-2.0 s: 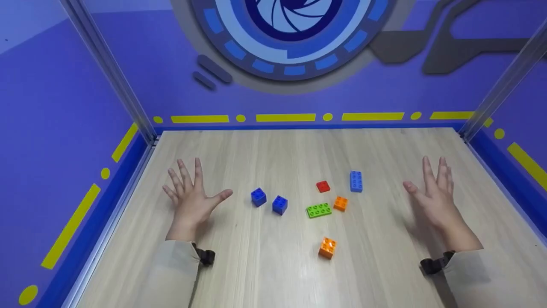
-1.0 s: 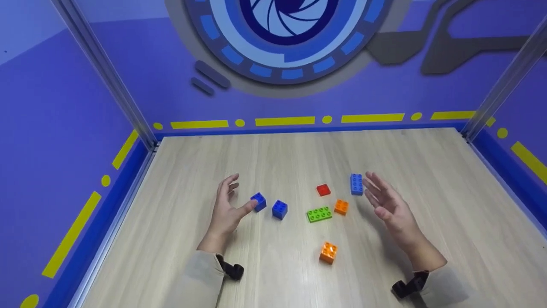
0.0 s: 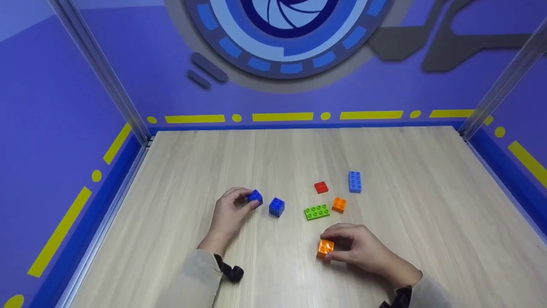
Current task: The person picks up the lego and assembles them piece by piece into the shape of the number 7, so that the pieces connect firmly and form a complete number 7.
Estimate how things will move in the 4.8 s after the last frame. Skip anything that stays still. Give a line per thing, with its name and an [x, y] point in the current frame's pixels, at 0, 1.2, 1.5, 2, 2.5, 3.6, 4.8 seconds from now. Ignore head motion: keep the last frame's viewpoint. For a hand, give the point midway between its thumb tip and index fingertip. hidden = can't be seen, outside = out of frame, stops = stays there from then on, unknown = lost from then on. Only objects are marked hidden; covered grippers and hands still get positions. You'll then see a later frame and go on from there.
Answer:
dark blue 2x2 brick: [255, 198] [289, 209] [303, 219] [319, 234] stops
left hand: [260, 200] [292, 209] [306, 220] [323, 233] [328, 240] stops

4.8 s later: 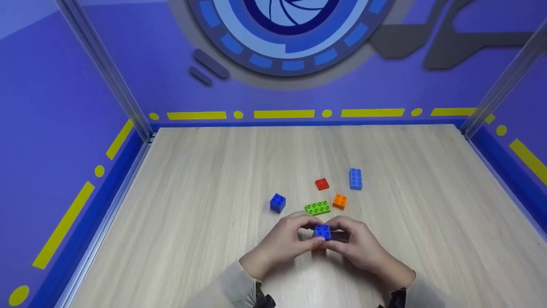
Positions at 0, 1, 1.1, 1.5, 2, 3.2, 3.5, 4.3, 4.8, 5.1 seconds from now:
dark blue 2x2 brick: [278, 203] [277, 201] [277, 201] [281, 200] [303, 209] [323, 225] stops
left hand: [329, 236] [282, 203] [283, 205] [288, 203] [307, 211] [327, 226] stops

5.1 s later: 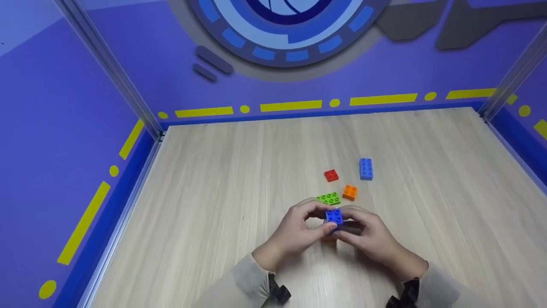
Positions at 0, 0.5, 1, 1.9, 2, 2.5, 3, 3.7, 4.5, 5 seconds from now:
lime green 2x4 plate: [328, 198] [328, 198] [328, 198] [306, 187] [305, 189] [325, 208] [327, 214] stops
left hand: [339, 220] [337, 219] [319, 193] [304, 195] [303, 196] [318, 213] [320, 218] [319, 219] [318, 222] [321, 194]
right hand: [334, 228] [336, 224] [337, 224] [337, 224] [337, 224] [335, 224] [336, 225] [340, 214] [337, 218] [337, 218]

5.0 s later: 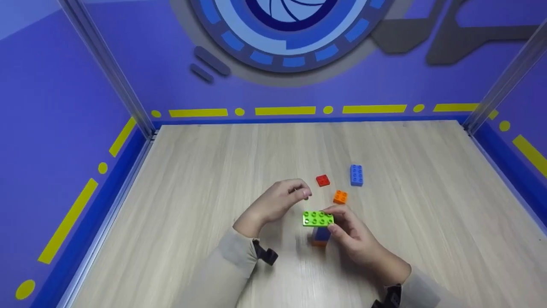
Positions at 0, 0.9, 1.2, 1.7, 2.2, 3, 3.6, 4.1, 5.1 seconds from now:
red 2x2 plate: [322, 181] [322, 181] [323, 180] [320, 180] [317, 181] [299, 198] [297, 206] [299, 211] [300, 210]
left hand: [314, 198] [326, 178] [324, 185] [322, 185] [319, 188] [302, 203] [299, 214] [301, 217] [310, 218]

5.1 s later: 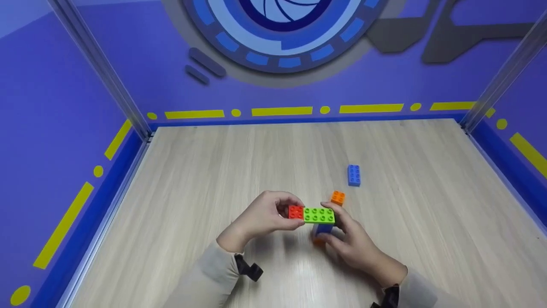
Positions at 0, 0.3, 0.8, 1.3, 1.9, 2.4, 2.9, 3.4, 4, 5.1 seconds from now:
light blue 2x4 brick: [354, 175] [354, 175] [354, 175] [354, 175] [354, 175] [352, 173] [349, 167] [337, 163] [319, 178] [296, 204]
right hand: [323, 222] [323, 222] [327, 216] [364, 166] [362, 172] [358, 180] [358, 174] [346, 171] [331, 185] [308, 206]

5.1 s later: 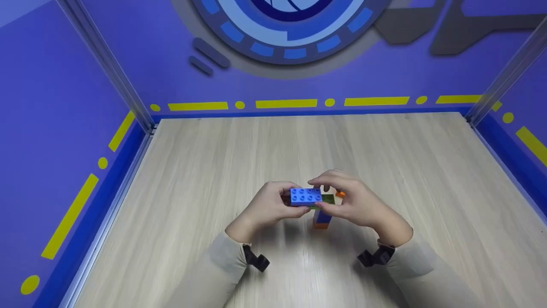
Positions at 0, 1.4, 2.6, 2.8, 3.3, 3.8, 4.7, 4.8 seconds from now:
lime green 2x4 plate: [327, 200] [321, 208] [321, 209] [321, 210] hidden hidden [327, 203] [327, 204]
right hand: [315, 198] [312, 205] [313, 204] [313, 205] [313, 207] [312, 207] [342, 182] [342, 187]

